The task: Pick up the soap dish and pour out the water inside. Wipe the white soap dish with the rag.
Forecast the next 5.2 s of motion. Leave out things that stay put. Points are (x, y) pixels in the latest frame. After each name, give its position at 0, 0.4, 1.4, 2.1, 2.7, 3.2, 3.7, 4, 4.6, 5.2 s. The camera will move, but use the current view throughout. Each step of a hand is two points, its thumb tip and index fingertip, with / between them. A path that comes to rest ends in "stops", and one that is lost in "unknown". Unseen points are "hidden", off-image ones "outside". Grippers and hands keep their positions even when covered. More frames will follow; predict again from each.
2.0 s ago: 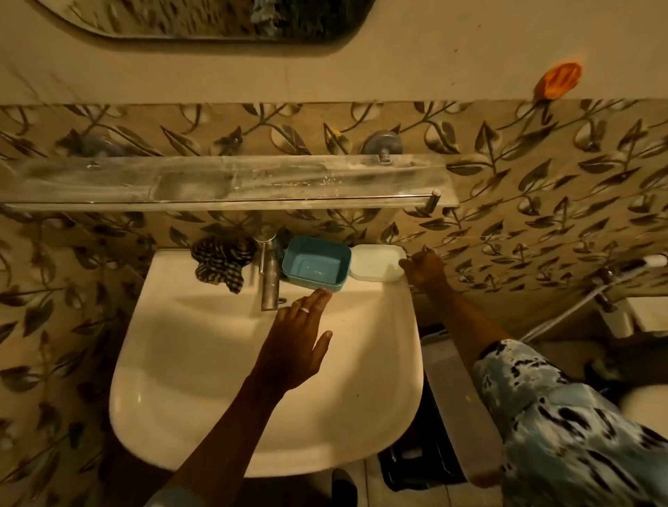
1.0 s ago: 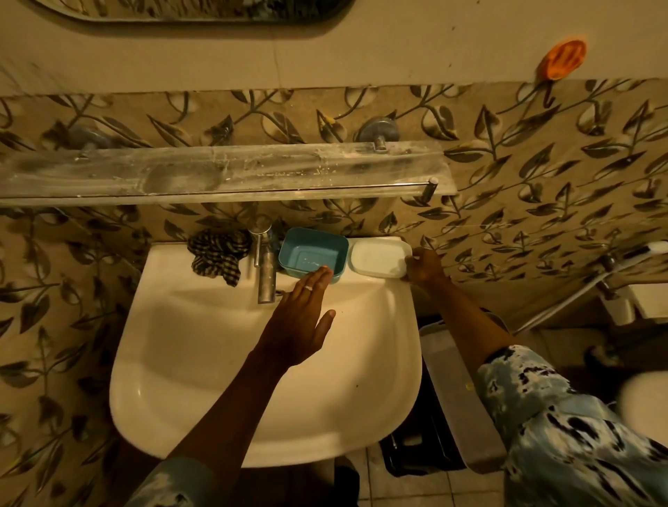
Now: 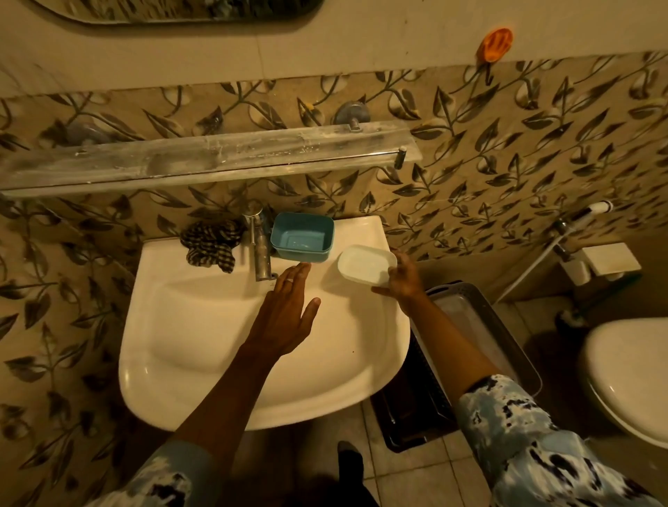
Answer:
white soap dish: (367, 266) (353, 295) (344, 292) (329, 276) (321, 269) (321, 283) (315, 279) (312, 282) (332, 285) (327, 308)
checkered rag: (211, 244) (211, 244) (211, 244) (211, 244) (211, 244) (211, 244) (211, 244) (211, 244) (211, 244) (225, 243)
left hand: (316, 297)/(306, 264) (270, 336)/(250, 296) (249, 368)/(222, 326) (254, 358)/(228, 318) (251, 363)/(227, 324) (251, 362)/(228, 326) (249, 365)/(226, 329) (246, 364)/(224, 329) (208, 298)/(193, 261) (227, 254)/(218, 235)
right hand: (384, 267)/(387, 258) (373, 295)/(377, 278) (367, 290)/(363, 267) (354, 278)/(347, 251) (344, 278)/(340, 252) (343, 291)/(335, 262) (342, 299)/(323, 269) (339, 301)/(323, 272) (352, 293)/(363, 278) (341, 319)/(340, 303)

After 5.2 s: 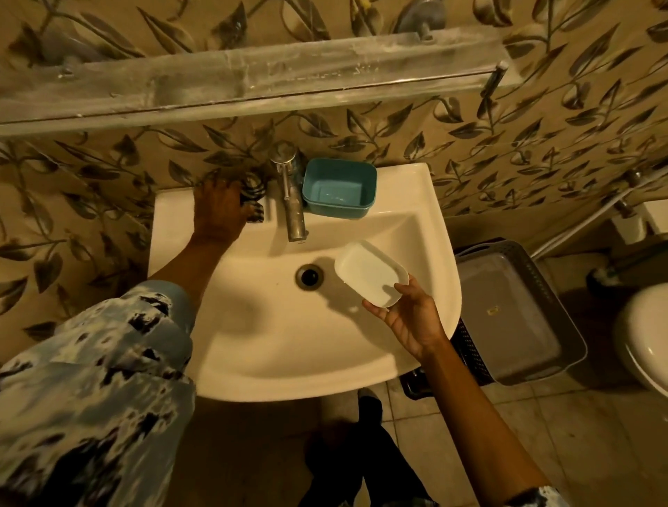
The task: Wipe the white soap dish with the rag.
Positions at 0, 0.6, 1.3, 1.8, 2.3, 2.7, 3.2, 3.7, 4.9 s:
white soap dish: (371, 273) (373, 258) (371, 274) (381, 293) (388, 271) (389, 284) (396, 274) (396, 271) (410, 270)
checkered rag: (248, 194) (232, 237) (382, 309) (365, 278) (386, 289) (370, 270) (382, 292) (392, 318) (368, 257)
left hand: (252, 207)/(240, 186) (199, 215)/(216, 211) (393, 319)/(394, 306) (361, 275)/(354, 262) (385, 282)/(388, 270) (367, 269)/(362, 246) (387, 251)/(384, 245) (401, 309)/(402, 309) (352, 232)/(366, 226)
right hand: (389, 286)/(384, 267) (407, 249)/(373, 245) (396, 262)/(376, 252) (385, 267)/(373, 248) (396, 264)/(386, 246) (397, 263)/(386, 239) (398, 254)/(392, 233) (409, 266)/(404, 241) (409, 249)/(404, 237)

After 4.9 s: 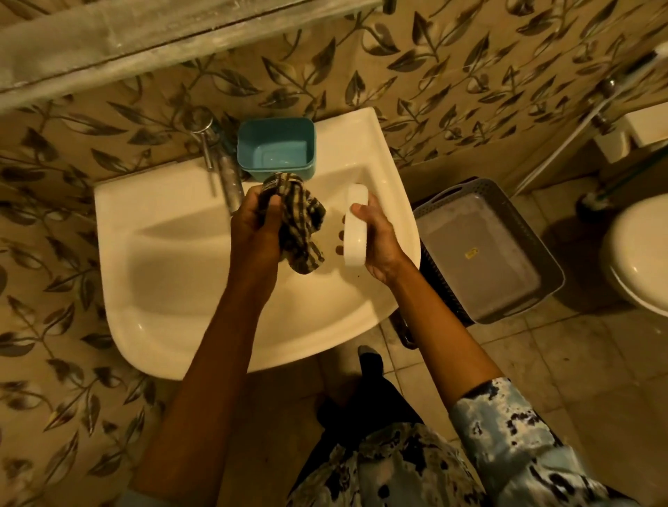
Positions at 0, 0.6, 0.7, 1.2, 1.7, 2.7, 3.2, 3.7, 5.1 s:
white soap dish: (356, 226) (333, 268) (341, 246) (335, 266) (348, 282) (319, 207) (330, 209) (348, 213) (341, 223)
checkered rag: (296, 220) (301, 231) (317, 267) (312, 237) (328, 251) (337, 250) (349, 252) (321, 237) (320, 212)
left hand: (275, 196)/(288, 186) (290, 217)/(297, 208) (297, 251)/(301, 240) (304, 213)/(293, 210) (324, 231)/(320, 221) (334, 252)/(326, 224) (341, 255)/(358, 242) (314, 226)/(303, 213) (332, 213)/(326, 202)
right hand: (347, 204)/(348, 192) (333, 221)/(323, 225) (351, 211)/(337, 216) (334, 220)/(315, 225) (333, 229)/(335, 251) (319, 195)/(312, 198) (329, 195)/(335, 203) (370, 213)/(357, 199) (351, 197)/(326, 203)

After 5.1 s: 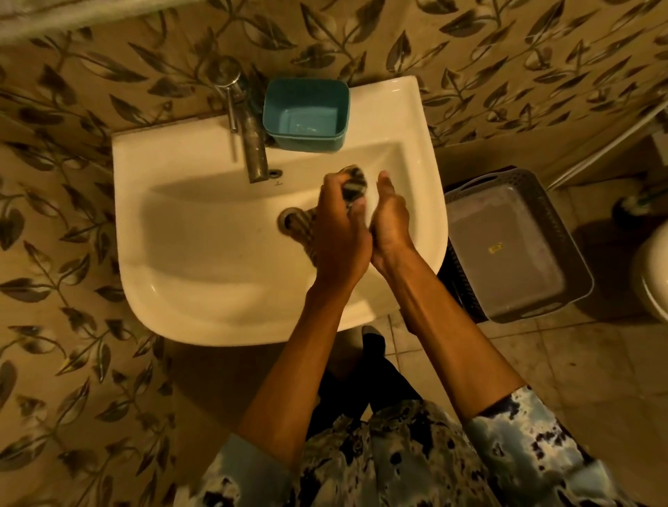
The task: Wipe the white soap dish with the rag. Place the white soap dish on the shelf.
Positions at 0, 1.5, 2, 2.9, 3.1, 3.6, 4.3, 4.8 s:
white soap dish: (367, 204) (359, 230) (343, 221) (32, 7) outside outside outside outside
checkered rag: (348, 190) (204, 192) (215, 142) (208, 143) stops
left hand: (360, 193)/(354, 179) (168, 168)/(153, 159) (194, 137)/(191, 128) outside outside outside outside (198, 188)/(182, 149)
right hand: (382, 176)/(354, 180) (381, 190)/(363, 201) (361, 179)/(345, 191) (133, 43)/outside outside outside outside (317, 156)/(321, 119)

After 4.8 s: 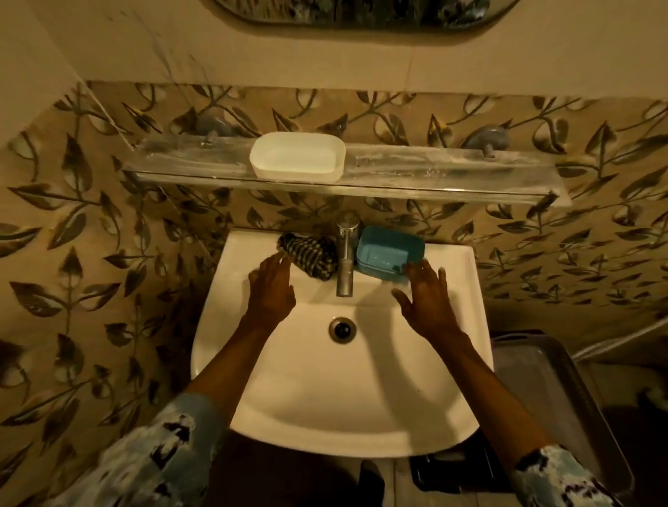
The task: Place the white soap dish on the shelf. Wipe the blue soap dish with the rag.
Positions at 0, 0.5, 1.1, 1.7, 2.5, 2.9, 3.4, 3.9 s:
checkered rag: (310, 254) (319, 259) (333, 286) (434, 347) (449, 308) (441, 326) (412, 312) (473, 336)
blue soap dish: (389, 253) (392, 258) (411, 329) (432, 314) (445, 353) (443, 339) (449, 329) hidden
left hand: (290, 287)/(289, 255) (300, 264)/(305, 255) (334, 272)/(332, 265) (419, 381)/(436, 348) (444, 324)/(440, 298) (438, 344)/(440, 311) (402, 308)/(396, 298) (495, 350)/(475, 314)
right hand: (395, 290)/(403, 264) (409, 283)/(400, 272) (426, 326)/(416, 322) (443, 345)/(428, 328) (444, 346)/(434, 329) (434, 347)/(425, 334) (474, 314)/(455, 310) (456, 326)/(458, 320)

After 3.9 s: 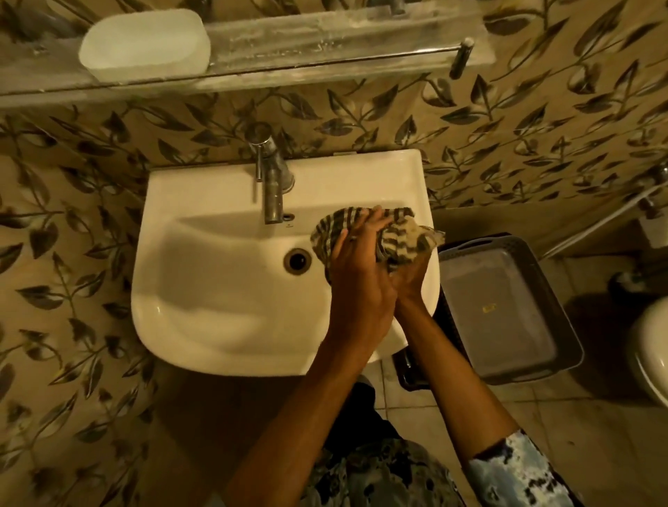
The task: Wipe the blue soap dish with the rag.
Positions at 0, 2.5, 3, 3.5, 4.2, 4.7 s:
checkered rag: (381, 237) (353, 225) (351, 229) (352, 235) (330, 232) (358, 227)
blue soap dish: hidden (389, 251) (394, 265) (386, 265) (358, 270) hidden
left hand: (401, 248)/(390, 214) (348, 237)/(333, 216) (350, 241)/(334, 215) (331, 236)/(330, 216) (318, 224)/(315, 209) (353, 230)/(345, 198)
right hand: (380, 233)/(390, 227) (399, 224)/(399, 242) (401, 241)/(396, 256) (404, 236)/(385, 239) (352, 228)/(350, 254) (374, 215)/(370, 242)

